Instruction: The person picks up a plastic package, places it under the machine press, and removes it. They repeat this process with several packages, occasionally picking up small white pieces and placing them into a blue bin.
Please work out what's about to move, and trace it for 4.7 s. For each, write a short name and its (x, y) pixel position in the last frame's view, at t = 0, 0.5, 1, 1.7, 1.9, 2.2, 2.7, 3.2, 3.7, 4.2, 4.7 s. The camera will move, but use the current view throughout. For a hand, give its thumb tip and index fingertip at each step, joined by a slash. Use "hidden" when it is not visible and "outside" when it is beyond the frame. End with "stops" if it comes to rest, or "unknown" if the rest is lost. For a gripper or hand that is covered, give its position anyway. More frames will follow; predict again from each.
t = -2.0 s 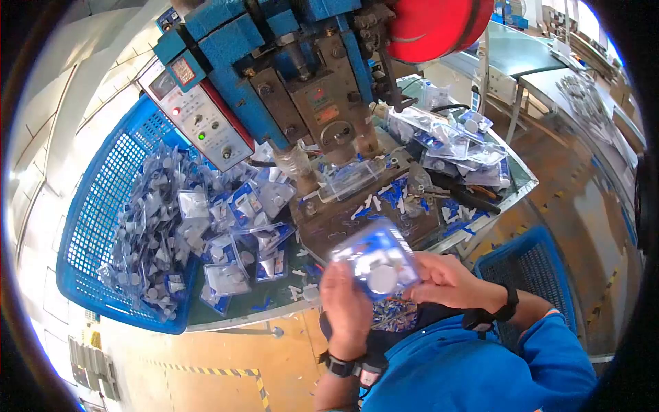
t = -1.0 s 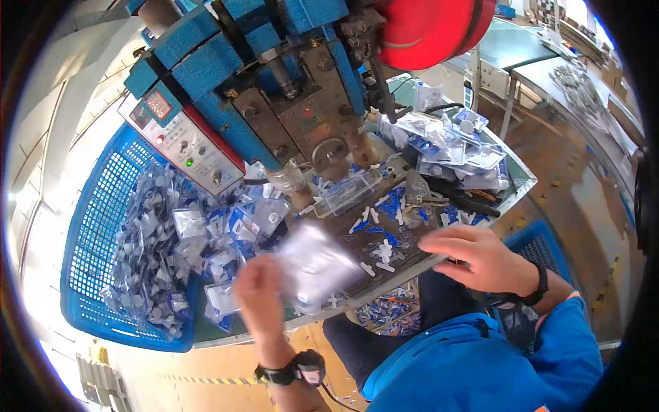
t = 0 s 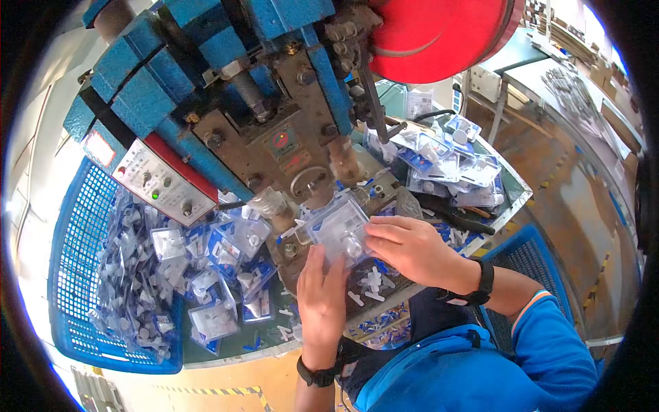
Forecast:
clear blister package with blue card: (340, 231) (338, 230) (337, 229) (338, 228) (333, 220) (334, 219) (350, 260) (357, 309) (347, 326) (339, 317) (367, 318)
left hand: (340, 273)/(337, 257) (338, 272)/(337, 256) (337, 270)/(335, 254) (337, 273)/(335, 255) (332, 268)/(330, 252) (342, 258)/(331, 230) (366, 291)/(349, 272) (331, 322)/(338, 304) (332, 324)/(326, 326) (314, 309)/(317, 317) (342, 307)/(347, 320)
right hand: (377, 255)/(370, 241) (375, 254)/(367, 241) (373, 252)/(366, 239) (373, 251)/(365, 240) (376, 250)/(365, 237) (373, 247)/(363, 236) (389, 307)/(372, 294) (381, 309)/(364, 267) (344, 321)/(343, 308) (342, 317)/(341, 308) (368, 318)/(368, 309)

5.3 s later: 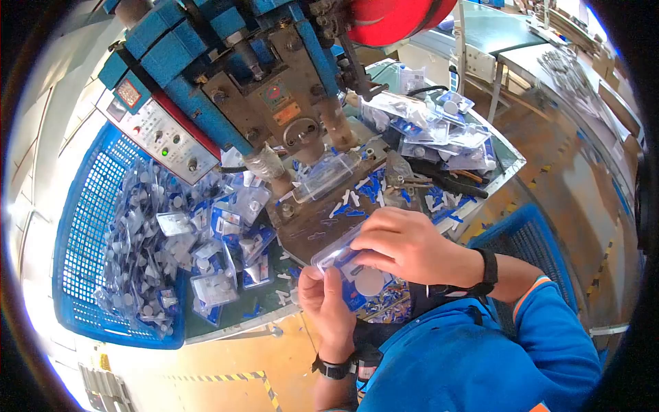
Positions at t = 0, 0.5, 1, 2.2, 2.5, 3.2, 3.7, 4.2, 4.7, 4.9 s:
clear blister package with blue card: (354, 270) (359, 278) (333, 269) hidden hidden hidden hidden hidden hidden hidden
clear blister package with blue card: (227, 259) (227, 259) (227, 259) (327, 229) (352, 198) (334, 192) stops
left hand: (328, 269)/(330, 277) (338, 277)/(338, 291) (298, 273)/(306, 270) (309, 252)/(310, 230) (344, 240)/(309, 212) (334, 225)/(331, 207) stops
right hand: (360, 260)/(362, 248) (365, 283)/(363, 270) (432, 313)/(444, 299) (383, 263)/(368, 225) (390, 205)/(381, 191) (370, 204)/(357, 191) (365, 201)/(355, 189) stops

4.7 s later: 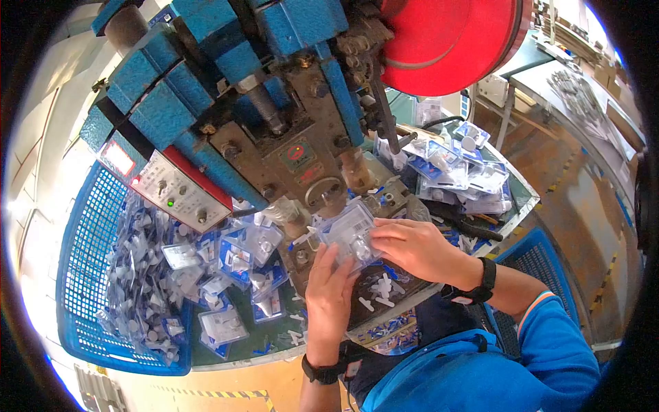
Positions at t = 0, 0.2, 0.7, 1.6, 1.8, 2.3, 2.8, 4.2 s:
clear blister package with blue card: (348, 235) (348, 236) (349, 234) (352, 246) (341, 296) (370, 330) (375, 338) hidden
left hand: (350, 275)/(349, 257) (351, 276)/(349, 258) (351, 275)/(349, 259) (372, 280)/(355, 257) (339, 315)/(331, 289) (347, 325)/(357, 314) (349, 334)/(356, 316) (258, 291)/(254, 284)
right hand: (384, 253)/(375, 243) (383, 254)/(376, 244) (386, 255)/(376, 245) (390, 286)/(382, 278) (394, 300)/(386, 275) (383, 315)/(378, 300) (382, 336)/(376, 326) (495, 299)/(490, 277)

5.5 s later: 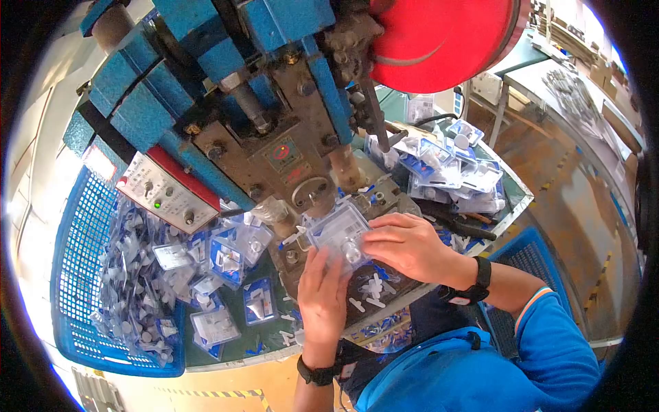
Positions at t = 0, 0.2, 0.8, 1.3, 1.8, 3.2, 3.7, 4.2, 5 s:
clear blister package with blue card: (340, 236) (339, 235) (338, 236) (339, 233) (339, 234) (340, 261) (361, 312) (364, 319) (367, 330)
left hand: (342, 275)/(338, 258) (341, 274)/(337, 256) (347, 276)/(338, 256) (346, 275)/(338, 257) (348, 275)/(339, 256) (359, 288)/(352, 267) (338, 331)/(343, 310) (354, 334)/(353, 317) (346, 337)/(351, 321)
right hand: (377, 258)/(367, 249) (375, 258)/(365, 249) (374, 255)/(365, 247) (375, 257)/(366, 248) (373, 254)/(367, 246) (379, 302)/(367, 294) (379, 315)/(363, 280) (365, 325)/(368, 315) (364, 330)/(371, 322)

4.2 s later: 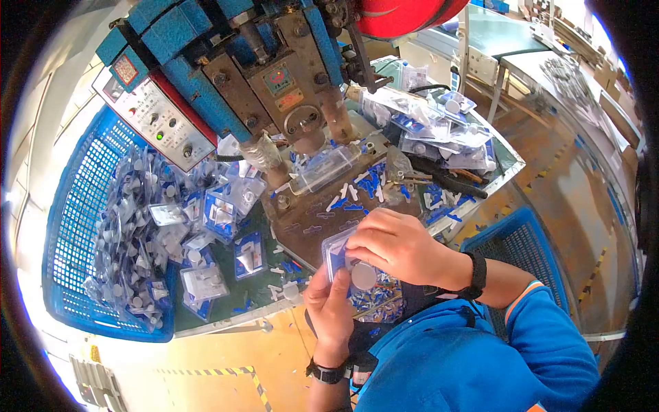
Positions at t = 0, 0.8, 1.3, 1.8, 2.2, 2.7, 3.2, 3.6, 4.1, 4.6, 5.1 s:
clear blister package with blue card: (352, 260) (355, 274) (340, 268) (340, 275) (329, 267) (334, 271) (375, 261) (453, 232) hidden hidden hidden
clear blister package with blue card: (248, 255) (248, 255) (248, 255) (248, 255) (248, 255) (248, 255) (248, 255) (248, 255) (236, 258) (344, 197) (333, 179)
left hand: (342, 274)/(341, 255) (333, 279)/(339, 262) (316, 277)/(326, 261) (320, 287)/(328, 269) (314, 283)/(321, 265) (305, 287)/(315, 261) (350, 272)/(353, 253) (358, 260)/(350, 240) (233, 272)/(222, 260) (325, 220)/(335, 205) (334, 219)/(332, 201)
right hand: (353, 261)/(356, 247) (351, 267)/(358, 256) (350, 261)/(348, 238) (351, 268)/(353, 253) (352, 290)/(357, 279) (364, 276)/(359, 225) (403, 262)/(397, 237) (471, 239)/(464, 215) (465, 253)/(454, 230) (384, 218)/(372, 203) (370, 195)/(360, 185)

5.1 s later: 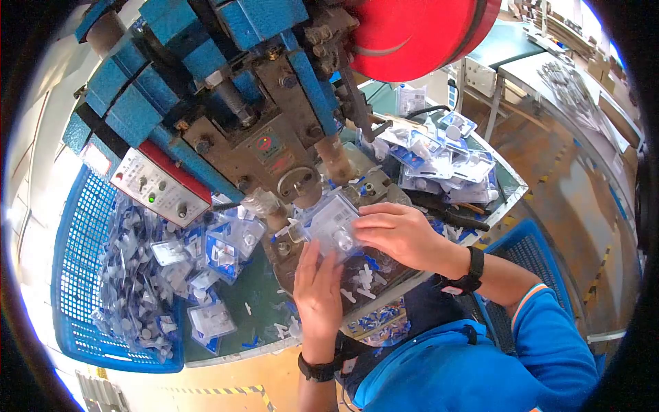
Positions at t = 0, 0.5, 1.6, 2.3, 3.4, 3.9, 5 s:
clear blister package with blue card: (333, 227) (331, 225) (328, 226) (329, 226) (355, 277) (352, 323) hidden
left hand: (335, 269)/(332, 252) (330, 267)/(326, 249) (331, 267)/(328, 249) (331, 268)/(328, 250) (347, 299)/(337, 279) (326, 321)/(331, 301) (260, 291)/(244, 276)
right hand: (370, 245)/(360, 236) (362, 245)/(357, 236) (361, 247)/(356, 236) (362, 246)/(355, 237) (375, 324)/(360, 310) (375, 303)/(355, 275) (490, 273)/(480, 247)

